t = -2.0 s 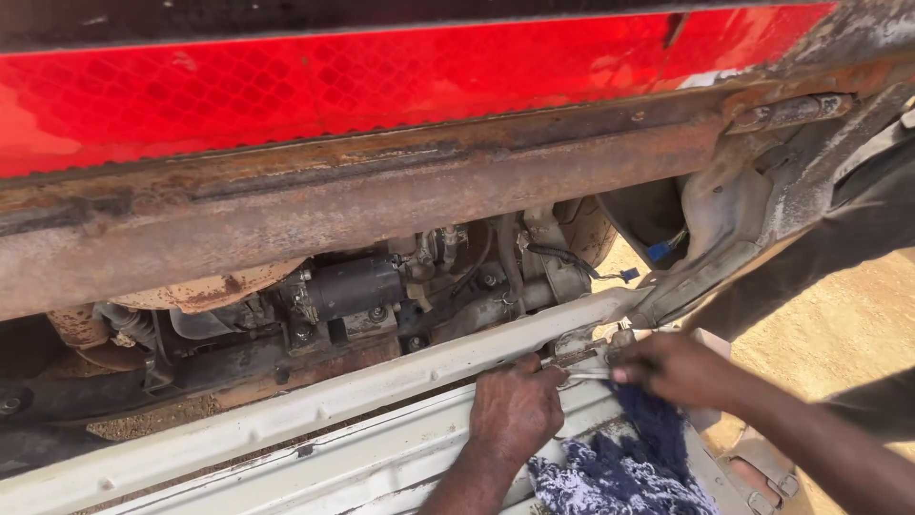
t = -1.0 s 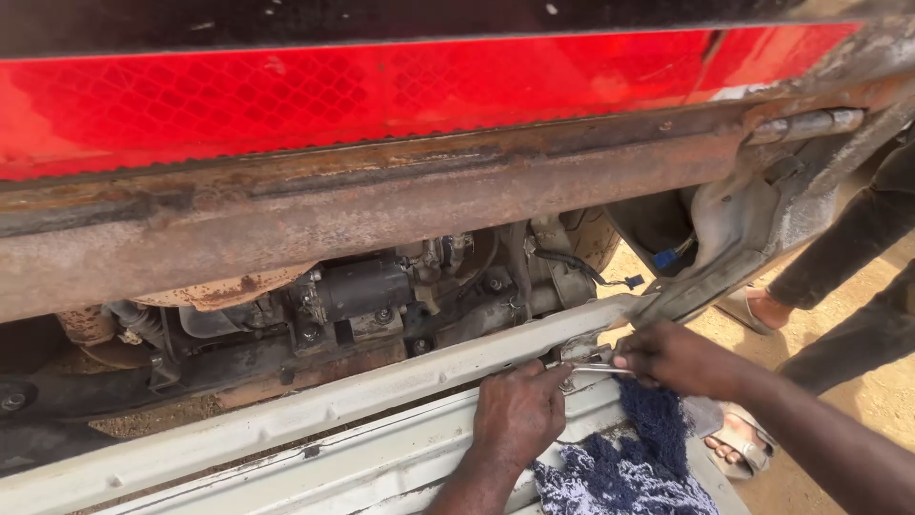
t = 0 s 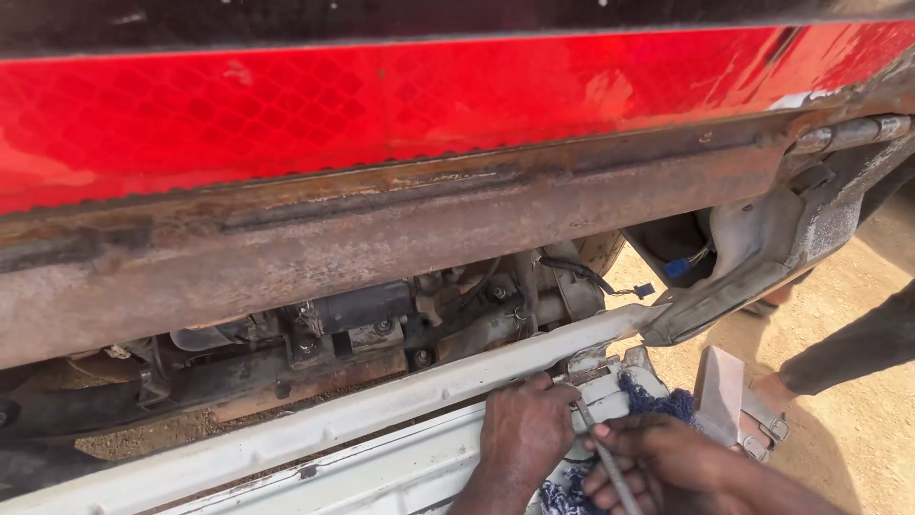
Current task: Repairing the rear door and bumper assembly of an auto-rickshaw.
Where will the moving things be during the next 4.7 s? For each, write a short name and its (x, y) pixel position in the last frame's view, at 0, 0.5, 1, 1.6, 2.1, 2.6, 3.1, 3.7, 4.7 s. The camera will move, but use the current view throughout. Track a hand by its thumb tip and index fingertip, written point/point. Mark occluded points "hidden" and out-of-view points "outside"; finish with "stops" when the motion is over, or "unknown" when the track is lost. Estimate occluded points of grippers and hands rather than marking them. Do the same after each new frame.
silver ring spanner: (609, 461) (634, 393) (625, 381) (621, 458) (624, 475) (640, 384) (572, 469) (667, 387) (660, 399)
left hand: (562, 408)/(573, 397) (563, 399)/(581, 381) (557, 401)/(573, 394) (560, 401)/(570, 398) (559, 401)/(569, 390) (558, 400)/(573, 356) (564, 398)/(577, 389) (565, 411)/(567, 381) (580, 407)/(564, 400)
right hand: (602, 424)/(588, 446) (632, 391)/(650, 411) (619, 380)/(623, 377) (606, 412)/(600, 419) (608, 423)/(601, 443) (637, 384)/(646, 398) (576, 425)/(567, 442) (644, 425)/(661, 409) (684, 429)/(661, 399)

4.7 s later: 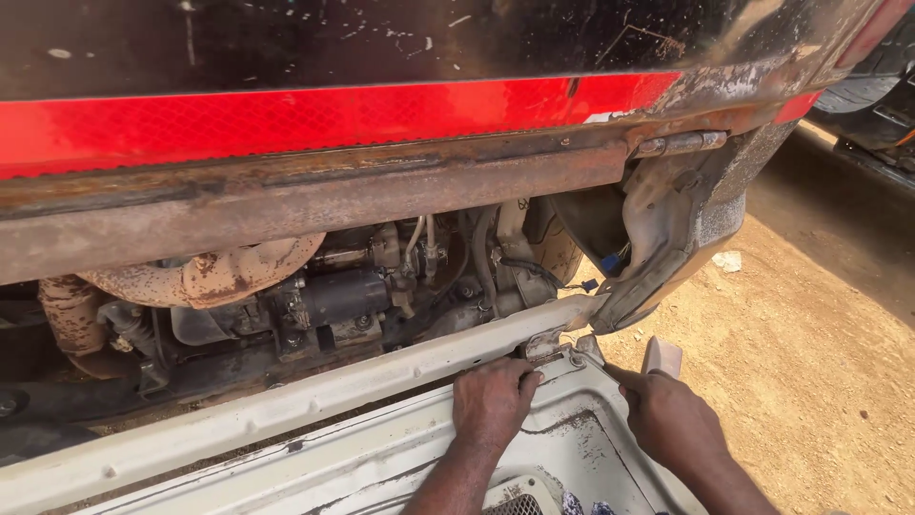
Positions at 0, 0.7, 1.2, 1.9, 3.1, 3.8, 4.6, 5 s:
silver ring spanner: (606, 369) (592, 372) (634, 355) (545, 380) (626, 352) (555, 393) (643, 366) (575, 415)
left hand: (540, 378)/(527, 376) (542, 371)/(532, 368) (547, 378)/(539, 354) (538, 369)/(533, 354) (545, 366)/(540, 359) (516, 370)/(531, 355) (517, 379)/(530, 363) (515, 387)/(528, 367)
right hand: (625, 391)/(609, 370) (596, 399)/(599, 384) (629, 361)/(591, 339) (571, 353)/(556, 357) (606, 341)/(621, 361) (576, 361)/(557, 365) (620, 353)/(627, 370) (576, 372)/(564, 388)

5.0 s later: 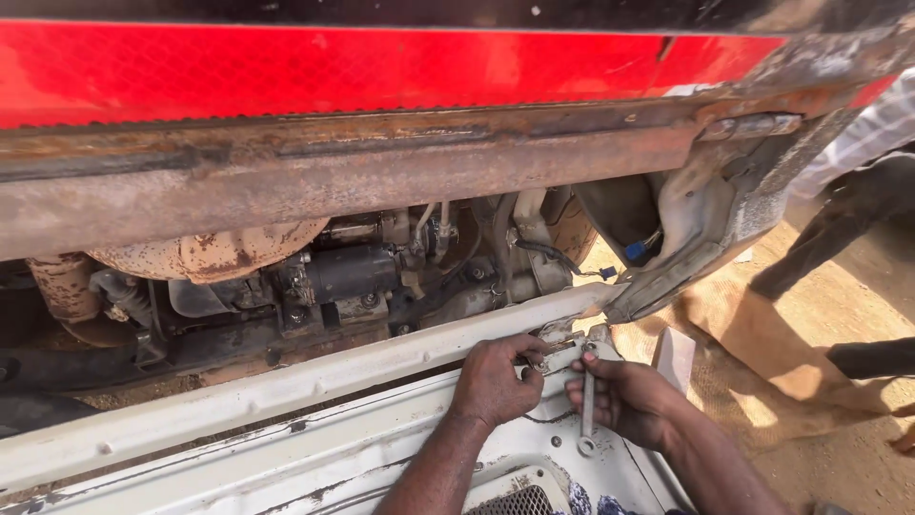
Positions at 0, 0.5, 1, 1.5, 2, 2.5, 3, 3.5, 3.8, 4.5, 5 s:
silver ring spanner: (588, 402) (631, 356) (604, 408) (572, 371) (655, 334) (608, 405) (642, 333) (600, 401) (600, 406) (606, 344) (607, 345)
left hand: (529, 372)/(544, 351) (473, 294)/(459, 295) (475, 309)/(460, 306) (473, 310)/(454, 303) (478, 306)/(452, 301) (475, 303)/(451, 301) (478, 300)/(453, 298) (475, 301)/(449, 301) (475, 299)/(450, 301) (467, 304)/(446, 305) (469, 308)/(445, 306)
right hand: (592, 358)/(577, 373) (618, 345)/(636, 365) (599, 354)/(590, 371) (594, 343)/(575, 350) (627, 341)/(631, 344) (600, 359)/(589, 377) (626, 338)/(633, 349) (601, 359)/(586, 375) (606, 346)/(590, 356) (583, 356)/(599, 346) (594, 354)/(583, 337)

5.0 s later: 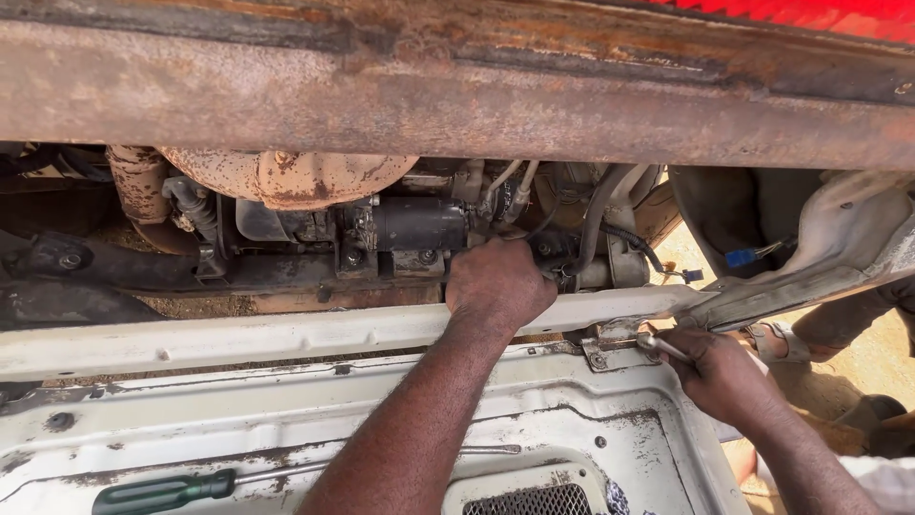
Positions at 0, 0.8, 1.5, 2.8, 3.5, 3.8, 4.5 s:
silver ring spanner: (676, 353) (665, 344) (728, 349) (660, 352) (648, 346) (666, 349) (669, 352)
right hand: (660, 360)/(649, 340) (652, 361)/(670, 352) (723, 360)/(728, 339) (662, 373)/(657, 347) (656, 374)/(659, 348) (654, 378)/(657, 356) (662, 389)/(655, 360)

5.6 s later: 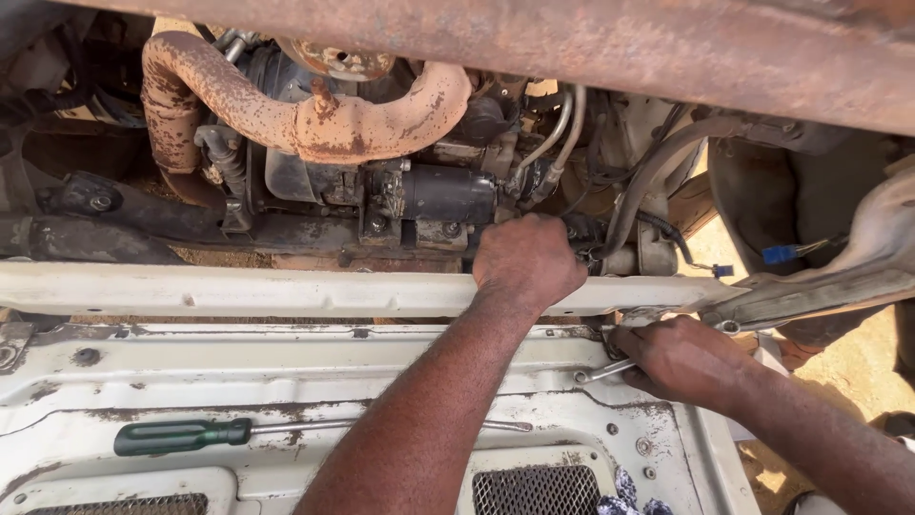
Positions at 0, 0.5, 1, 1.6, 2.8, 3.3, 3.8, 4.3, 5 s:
silver ring spanner: (636, 359) (662, 373) (363, 408) outside outside outside outside (32, 378) outside
left hand: (566, 269)/(540, 268) (576, 271)/(548, 267) (559, 239)/(573, 274) outside outside outside (12, 331)/(17, 318) (0, 347)/(13, 336) (14, 340)/(21, 334)
right hand: (628, 380)/(619, 342) (660, 400)/(653, 370) unknown

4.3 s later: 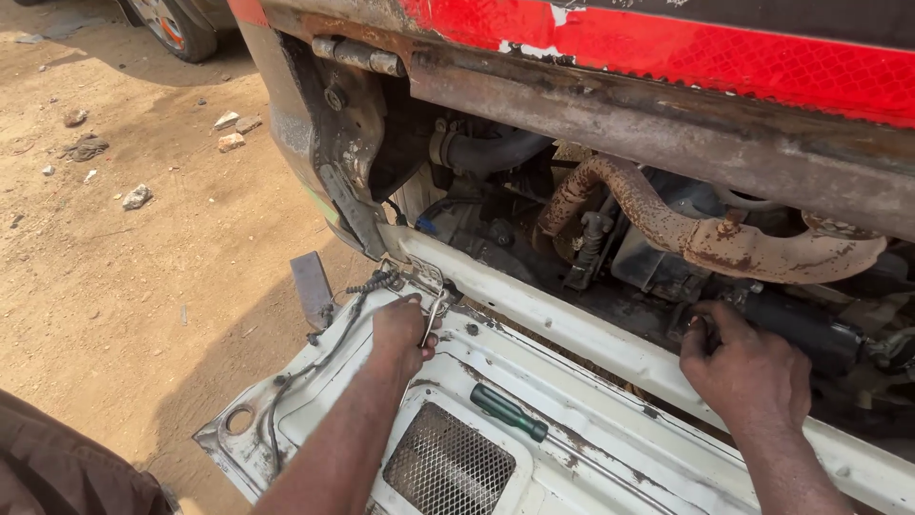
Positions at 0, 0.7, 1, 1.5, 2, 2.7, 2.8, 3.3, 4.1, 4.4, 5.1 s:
silver ring spanner: (429, 326) (372, 299) (383, 272) (425, 299) (380, 274) (381, 274) (385, 274) (383, 315) (443, 369) (375, 307) (469, 373)
left hand: (429, 302)/(431, 298) (433, 301)/(432, 298) (428, 303)/(434, 295) (440, 291)/(438, 287) (435, 301)/(434, 296) (435, 305)/(435, 300) (434, 304)/(433, 299) (441, 290)/(437, 285) (449, 330)/(429, 306) (434, 298)/(434, 290) (464, 317)/(456, 310)

